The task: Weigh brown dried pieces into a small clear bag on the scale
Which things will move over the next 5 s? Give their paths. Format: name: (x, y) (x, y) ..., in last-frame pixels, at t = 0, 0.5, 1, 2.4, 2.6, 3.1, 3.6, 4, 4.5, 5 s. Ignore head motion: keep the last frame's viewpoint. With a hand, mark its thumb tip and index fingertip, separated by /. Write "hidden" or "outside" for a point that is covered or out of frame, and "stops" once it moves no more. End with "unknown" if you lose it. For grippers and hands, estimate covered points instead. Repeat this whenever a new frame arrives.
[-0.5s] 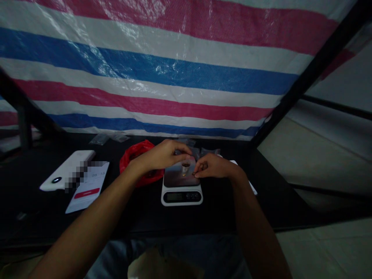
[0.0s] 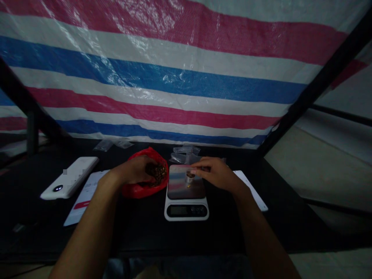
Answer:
left hand: (151, 179)/(158, 168) (153, 168)/(159, 168) (186, 169)/(193, 167) (151, 178)/(157, 172) (150, 177)/(158, 171) (153, 165)/(160, 165) (193, 171)/(197, 172) (193, 171)/(196, 174) (196, 170)/(200, 169) (195, 173)/(199, 171)
right hand: (192, 171)/(188, 170) (193, 188)/(190, 194) (194, 165)/(191, 169) (210, 190)/(207, 189) (210, 195)/(208, 195) (190, 173)/(187, 174) (195, 169)/(193, 171) (194, 174)/(194, 173) stops

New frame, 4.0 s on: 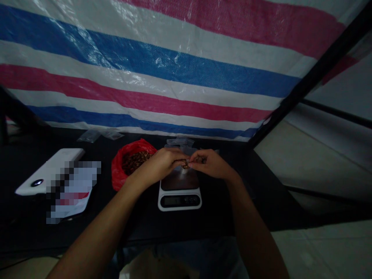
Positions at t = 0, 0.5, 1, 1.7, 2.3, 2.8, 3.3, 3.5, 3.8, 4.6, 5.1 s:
left hand: (188, 163)/(191, 166) (190, 162)/(195, 160) (189, 165)/(194, 163) (188, 163)/(192, 160) (185, 160)/(188, 160) (182, 156)/(185, 153) (174, 159)/(175, 166) (174, 158)/(177, 164) (186, 161)/(189, 164) (173, 158)/(178, 159) (145, 165)/(150, 164)
right hand: (188, 165)/(189, 165) (189, 167)/(191, 166) (189, 168)/(190, 165) (188, 167)/(187, 164) (186, 165)/(184, 164) (205, 172)/(204, 171) (195, 162)/(192, 163) (186, 159)/(182, 162) (192, 172)/(191, 172) (188, 160)/(184, 162) (183, 183)/(183, 183)

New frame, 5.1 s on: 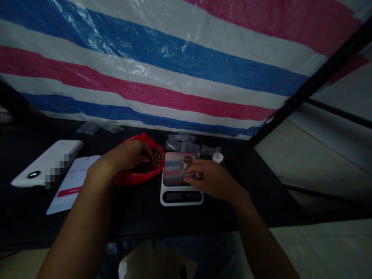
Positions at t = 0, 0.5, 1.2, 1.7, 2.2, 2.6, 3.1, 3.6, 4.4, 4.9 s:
small clear plastic bag: hidden hidden (189, 147) (192, 149) (191, 148) (188, 148) (181, 143) (181, 160) (182, 154) (184, 152)
small portion of brown dried pieces: (187, 160) (187, 160) (187, 160) (187, 160) (187, 160) (187, 160) (187, 160) (189, 160) (179, 157) (175, 156)
left hand: (146, 159)/(151, 159) (179, 159)/(179, 157) (181, 154)/(182, 156) (189, 158)/(195, 158) (186, 153)/(192, 154) (177, 145)/(182, 145) (190, 157)/(188, 127) (177, 168)/(178, 154) (187, 164)/(187, 143) (189, 164)/(189, 141)
right hand: (186, 179)/(186, 179) (187, 160)/(184, 159) (197, 146)/(193, 147) (201, 146)/(196, 147) (199, 150)/(201, 149) (197, 152)/(198, 148) (189, 147)/(190, 142) (192, 166)/(189, 153) (189, 160)/(185, 145) (192, 155)/(185, 137)

